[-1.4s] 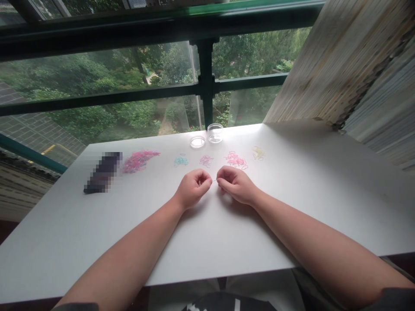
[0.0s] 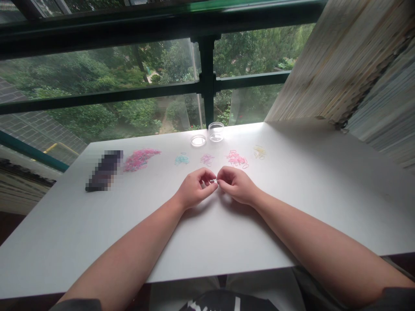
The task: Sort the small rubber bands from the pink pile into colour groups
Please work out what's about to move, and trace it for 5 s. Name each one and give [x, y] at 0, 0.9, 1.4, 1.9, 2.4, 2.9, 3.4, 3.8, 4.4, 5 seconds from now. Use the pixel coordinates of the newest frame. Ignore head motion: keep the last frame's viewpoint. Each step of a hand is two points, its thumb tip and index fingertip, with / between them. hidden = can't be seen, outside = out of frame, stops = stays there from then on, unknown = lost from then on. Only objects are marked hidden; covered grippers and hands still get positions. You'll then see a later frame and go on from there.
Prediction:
left hand: [217, 185]/[215, 181] [215, 182]/[214, 182] [214, 180]/[213, 179] [213, 181]/[213, 181] [214, 183]/[213, 186] [215, 184]/[216, 186] [215, 185]/[216, 188] [214, 187]/[215, 190] [210, 188]/[207, 191] [212, 183]/[211, 185]

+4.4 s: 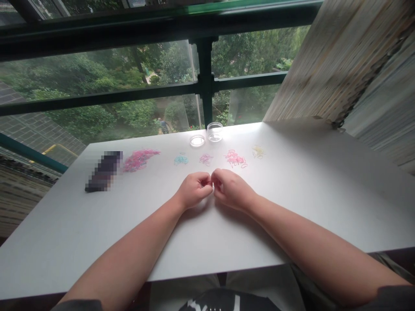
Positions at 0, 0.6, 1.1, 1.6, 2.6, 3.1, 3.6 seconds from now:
small blue rubber band: [212, 184] [212, 181] [211, 180] [212, 177] [174, 159] [175, 159] hidden
left hand: [209, 188]/[206, 191] [211, 182]/[210, 185] [211, 182]/[212, 179] [212, 179]/[211, 181] [173, 159]/[174, 160] [172, 158]/[171, 160] [160, 155]/[168, 156]

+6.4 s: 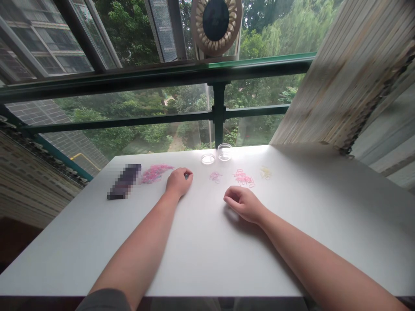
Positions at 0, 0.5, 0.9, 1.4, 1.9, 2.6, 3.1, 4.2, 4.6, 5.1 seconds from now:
small pink rubber band: hidden hidden hidden hidden hidden hidden [158, 177] [225, 191] [224, 195] [224, 195]
left hand: [191, 176]/[192, 175] [188, 174]/[194, 172] [185, 173]/[189, 170] [156, 184]/[156, 179] [159, 180]/[160, 181] [152, 176]/[154, 176] [160, 178]/[158, 174] [224, 193]/[223, 192] [224, 196]/[221, 194] [223, 197]/[222, 195]
right hand: [227, 200]/[228, 203] [227, 199]/[228, 203] [227, 200]/[228, 203] [226, 200]/[228, 203] [227, 200]/[227, 204] [227, 200]/[228, 204] [227, 200]/[228, 204] [228, 195]/[227, 194] [227, 198]/[227, 198] [228, 198]/[228, 199]

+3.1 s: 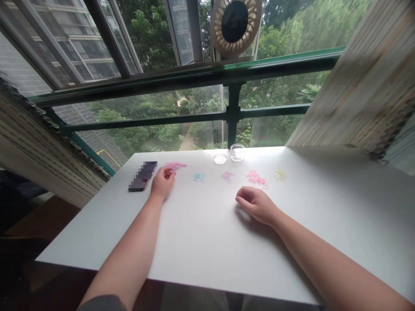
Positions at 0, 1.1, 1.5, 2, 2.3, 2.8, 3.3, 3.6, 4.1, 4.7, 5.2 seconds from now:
small pink rubber band: [173, 174] [237, 190] [237, 194] [237, 194] [237, 193] [237, 195] [236, 195] [236, 195] [238, 196] [238, 196] [266, 179]
left hand: [175, 174]/[173, 171] [237, 192]/[235, 191] [236, 195]/[234, 193] [236, 196]/[235, 194] [234, 195]/[234, 194] [234, 195]/[234, 196] [234, 196]/[233, 195] stops
right hand: [239, 199]/[240, 203] [241, 195]/[240, 193] [240, 197]/[239, 197] [240, 198]/[240, 198] [241, 196]/[241, 198] [242, 196]/[241, 199] [241, 198]/[240, 199] [241, 198]/[241, 199] [241, 198]/[241, 200] [241, 198]/[240, 200] [270, 180]/[267, 181]

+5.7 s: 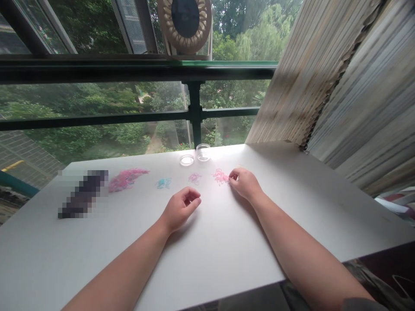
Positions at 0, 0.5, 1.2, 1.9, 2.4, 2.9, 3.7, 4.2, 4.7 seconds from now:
left hand: [200, 200]/[199, 199] [200, 201]/[199, 199] [200, 201]/[200, 200] [200, 202]/[200, 200] [200, 202]/[200, 200] [200, 202]/[200, 200] [201, 203]/[200, 205] [139, 193]/[136, 191] [130, 189]/[129, 187]
right hand: [232, 179]/[230, 180] [229, 181]/[226, 181] [229, 179]/[225, 181] [230, 182]/[226, 179] [228, 183]/[225, 184] [230, 179]/[223, 179] [213, 203]/[219, 206] stops

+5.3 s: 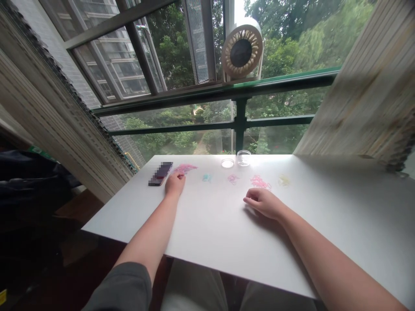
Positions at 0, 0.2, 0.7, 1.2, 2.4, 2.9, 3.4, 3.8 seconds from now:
small magenta rubber band: hidden [184, 176] [240, 195] [240, 199] stops
left hand: [184, 178]/[184, 177] [184, 177]/[184, 177] [237, 194]/[238, 195] [239, 200]/[239, 201] stops
right hand: [245, 200]/[250, 205] [245, 200]/[250, 205] [244, 201]/[244, 201] [244, 200]/[244, 201] [245, 201]/[246, 201] [245, 201]/[246, 201] [245, 201]/[240, 195] [245, 201]/[238, 193]

